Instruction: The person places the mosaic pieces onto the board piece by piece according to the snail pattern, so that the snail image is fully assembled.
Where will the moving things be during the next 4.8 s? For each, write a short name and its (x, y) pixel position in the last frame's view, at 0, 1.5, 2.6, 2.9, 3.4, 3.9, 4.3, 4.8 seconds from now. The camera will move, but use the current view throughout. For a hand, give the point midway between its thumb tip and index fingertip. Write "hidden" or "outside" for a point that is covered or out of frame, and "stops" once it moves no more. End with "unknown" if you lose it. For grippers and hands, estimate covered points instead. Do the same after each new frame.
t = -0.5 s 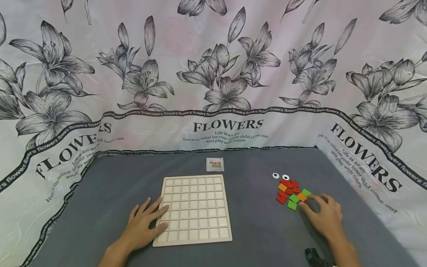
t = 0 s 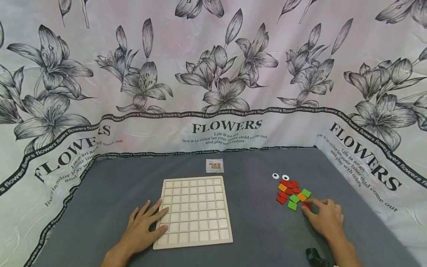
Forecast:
red quarter-circle tile: (306, 205) (309, 207) (265, 181) (248, 180) (225, 182) (215, 187) (211, 192) (210, 194)
right hand: (305, 203) (306, 204) (264, 181) (247, 180) (224, 182) (214, 186) (211, 191) (211, 194)

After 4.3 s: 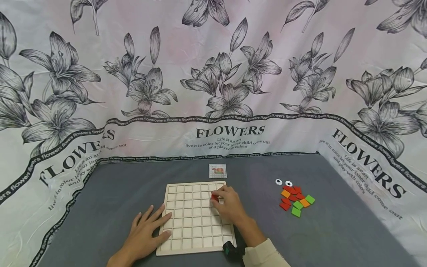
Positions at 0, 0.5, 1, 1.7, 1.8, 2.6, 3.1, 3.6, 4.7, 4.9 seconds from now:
red quarter-circle tile: (284, 207) (284, 207) (284, 207) (284, 207) (284, 207) (284, 207) (284, 207) (284, 207) (278, 209) (276, 209)
right hand: (214, 196) (214, 199) (214, 199) (230, 183) (234, 180) (278, 179) (287, 188) (287, 199) (281, 207) (276, 208)

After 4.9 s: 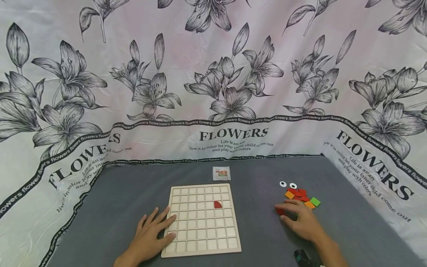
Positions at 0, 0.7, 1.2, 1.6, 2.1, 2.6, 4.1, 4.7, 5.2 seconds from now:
red quarter-circle tile: (280, 211) (280, 213) (278, 211) (271, 207) (244, 203) (226, 204) (219, 211) stops
right hand: (281, 210) (278, 211) (276, 211) (269, 206) (244, 203) (226, 205) (220, 210) (226, 198) (246, 183)

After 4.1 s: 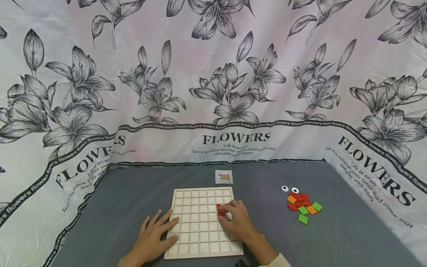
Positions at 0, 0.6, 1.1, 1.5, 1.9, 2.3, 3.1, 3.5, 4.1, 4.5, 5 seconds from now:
orange square tile: (292, 200) (292, 200) (292, 200) (292, 200) (292, 200) (292, 200) (292, 200) (291, 199) (288, 199) (287, 199) (283, 197)
right hand: (223, 213) (229, 201) (249, 186) (271, 180) (291, 181) (294, 189) (290, 197) (290, 197) (288, 198) (287, 199) (284, 196)

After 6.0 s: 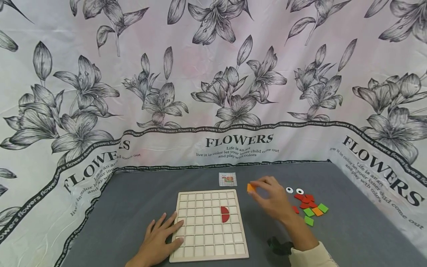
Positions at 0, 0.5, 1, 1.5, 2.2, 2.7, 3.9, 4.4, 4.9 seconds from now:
orange square tile: (251, 188) (229, 191) (217, 199) (217, 207) stops
right hand: (252, 188) (230, 191) (219, 199) (218, 205) (217, 208) (221, 201) (293, 187) (312, 195) (319, 208)

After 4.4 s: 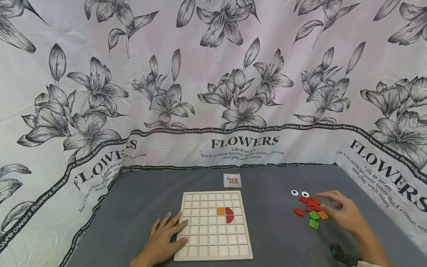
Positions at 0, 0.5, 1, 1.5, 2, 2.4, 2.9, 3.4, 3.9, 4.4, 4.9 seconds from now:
orange square tile: (323, 215) (323, 215) (323, 216) (321, 216) (325, 215) (321, 206) (295, 194) (262, 197) (238, 201) (225, 209) (222, 218)
right hand: (318, 198) (325, 212) (324, 215) (323, 215) (328, 214) (322, 206) (298, 196) (266, 198) (242, 202) (229, 208) (227, 217)

